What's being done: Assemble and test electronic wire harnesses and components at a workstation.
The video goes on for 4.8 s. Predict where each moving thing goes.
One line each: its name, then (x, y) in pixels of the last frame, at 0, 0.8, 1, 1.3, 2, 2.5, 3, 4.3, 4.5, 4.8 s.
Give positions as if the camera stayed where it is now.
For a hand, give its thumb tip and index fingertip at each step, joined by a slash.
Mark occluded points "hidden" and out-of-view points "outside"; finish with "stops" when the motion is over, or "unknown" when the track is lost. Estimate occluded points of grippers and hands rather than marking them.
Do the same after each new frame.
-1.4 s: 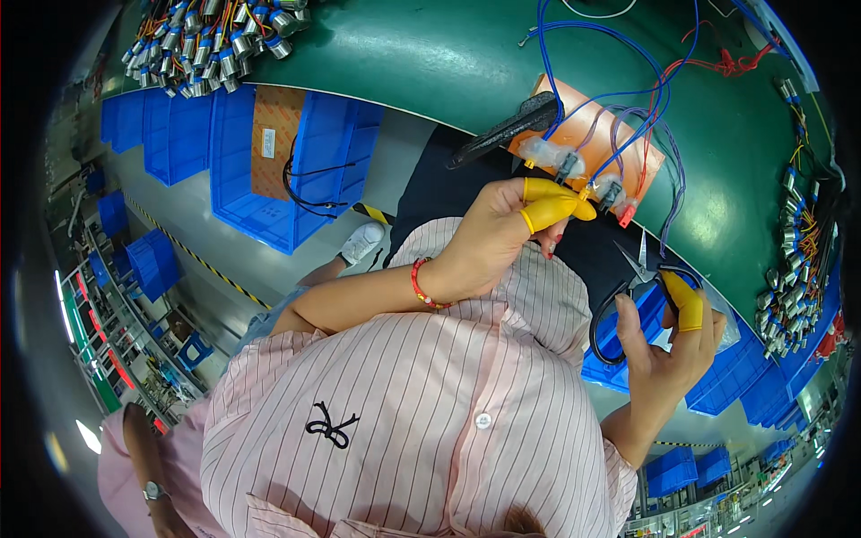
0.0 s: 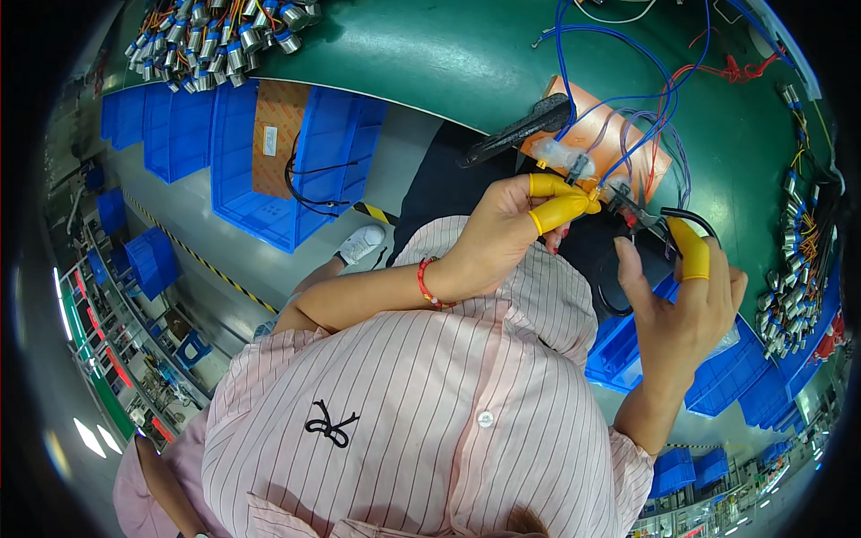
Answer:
black-handled scissors: (651, 239) (636, 246) (643, 242) (683, 246) (730, 217) (741, 198) (749, 203) stops
left hand: (571, 209)/(583, 201) (571, 209)/(583, 201) (569, 206)/(581, 200) (572, 207)/(582, 204) (563, 203)/(573, 215) (556, 195)/(555, 220) (528, 225)/(541, 221) (579, 56)/(566, 10) (541, 47)/(547, 10) (513, 59)/(537, 31)
right hand: (620, 248)/(682, 236) (614, 259)/(672, 247) (621, 251)/(675, 239) (663, 248)/(711, 234) (717, 214)/(742, 217) (737, 205)/(763, 211) (642, 89)/(666, 107) unknown

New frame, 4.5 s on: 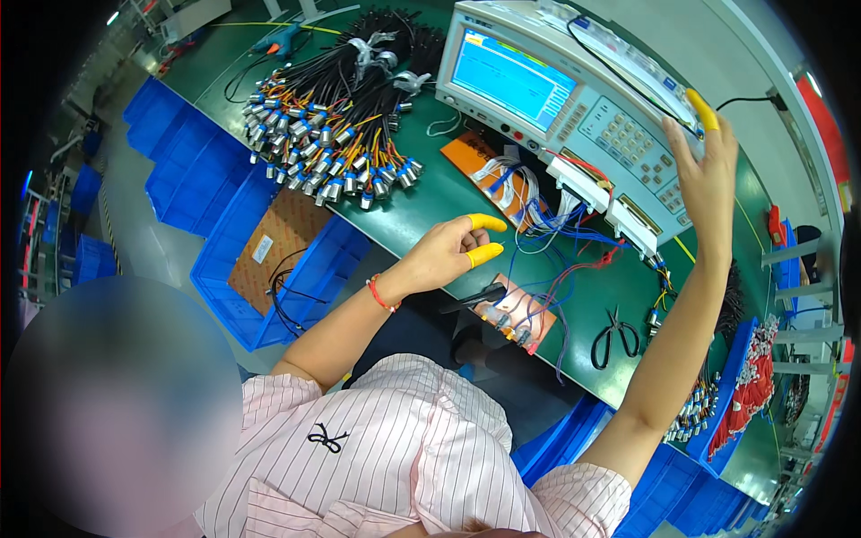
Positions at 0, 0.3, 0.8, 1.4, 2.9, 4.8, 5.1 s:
black cable with connector: (627, 77) (616, 75) (656, 342) (511, 413) (494, 358) (460, 355) (460, 354)
left hand: (494, 255)/(502, 233) (484, 261)/(497, 249) (472, 294)/(528, 290) (476, 339)/(493, 347) (489, 347)/(498, 350) (461, 333)/(473, 344) (465, 335)/(475, 343)
right hand: (674, 120)/(689, 105) (668, 120)/(668, 119) (687, 377)/(695, 351) (574, 454)/(570, 448) (519, 365)/(523, 356) (490, 338)/(484, 337) (489, 338)/(487, 340)

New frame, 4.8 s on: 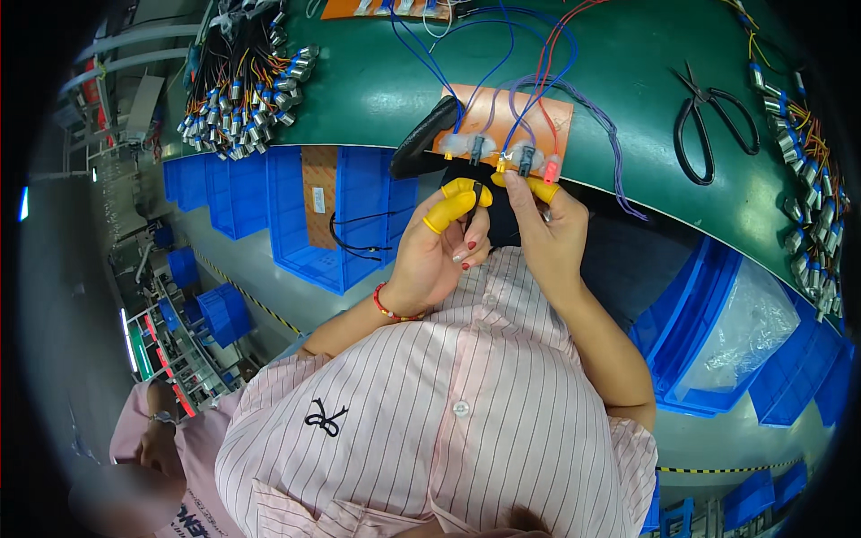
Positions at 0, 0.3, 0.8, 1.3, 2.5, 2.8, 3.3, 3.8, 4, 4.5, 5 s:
black cable with connector: (474, 222) (474, 221) (470, 222) (474, 221) (477, 216) (475, 212) (468, 219) (477, 211) (456, 212) (453, 213) (461, 212)
right hand: (510, 181)/(509, 182) (506, 182)/(511, 185) (507, 181)/(512, 186) (502, 179)/(506, 184) (505, 180)/(509, 185) (507, 178)/(507, 186) (515, 163)/(503, 191) (533, 183)/(525, 184) (514, 183)/(504, 188) (489, 184)/(485, 174) (485, 184)/(482, 178)

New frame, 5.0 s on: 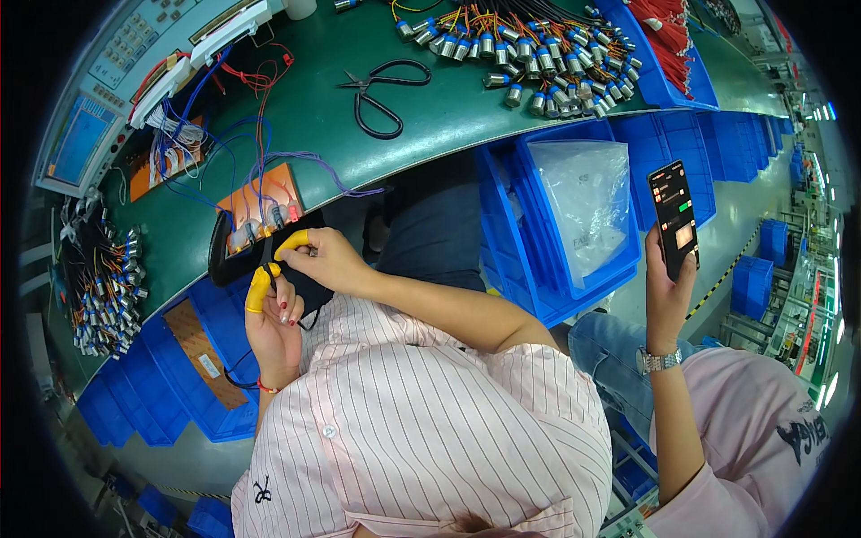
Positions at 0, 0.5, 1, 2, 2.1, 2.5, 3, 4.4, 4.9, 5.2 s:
black cable with connector: (274, 285) (282, 278) (287, 274) (285, 274) (285, 274) (286, 276) (296, 272) (291, 267) (294, 262) (296, 259)
left hand: (257, 278)/(275, 270) (265, 271)/(285, 264) (271, 267)/(290, 259) (268, 267)/(288, 260) (268, 268)/(289, 260) (268, 268)/(290, 263) (280, 265)/(301, 259) (277, 267)/(291, 262) (282, 266)/(295, 260) (284, 266)/(297, 258)
right hand: (285, 258)/(283, 256) (283, 257)/(283, 256) (287, 252)/(286, 249) (287, 242)/(286, 242) (288, 243)/(287, 241) (294, 237)/(295, 237) (306, 227)/(307, 238) (304, 234)/(305, 241) (312, 226)/(321, 242) (316, 224)/(326, 239)

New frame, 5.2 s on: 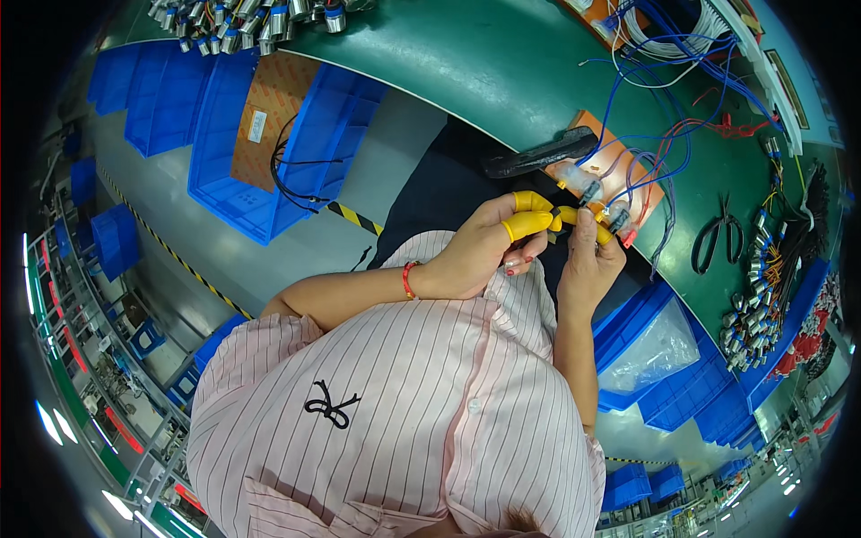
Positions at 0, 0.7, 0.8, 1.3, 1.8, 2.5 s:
black cable with connector: (552, 225) (561, 234) (558, 233) (573, 230) (577, 224) (593, 256)
left hand: (536, 215)/(550, 222) (552, 224)/(563, 233) (549, 223)/(560, 232) (562, 223)/(572, 229) (567, 219)/(580, 224) (582, 256)/(597, 255)
right hand: (582, 212)/(570, 227) (590, 212)/(574, 219) (587, 210)/(568, 220) (581, 211)/(568, 206) (610, 262)/(606, 249) (745, 211)/(753, 191)

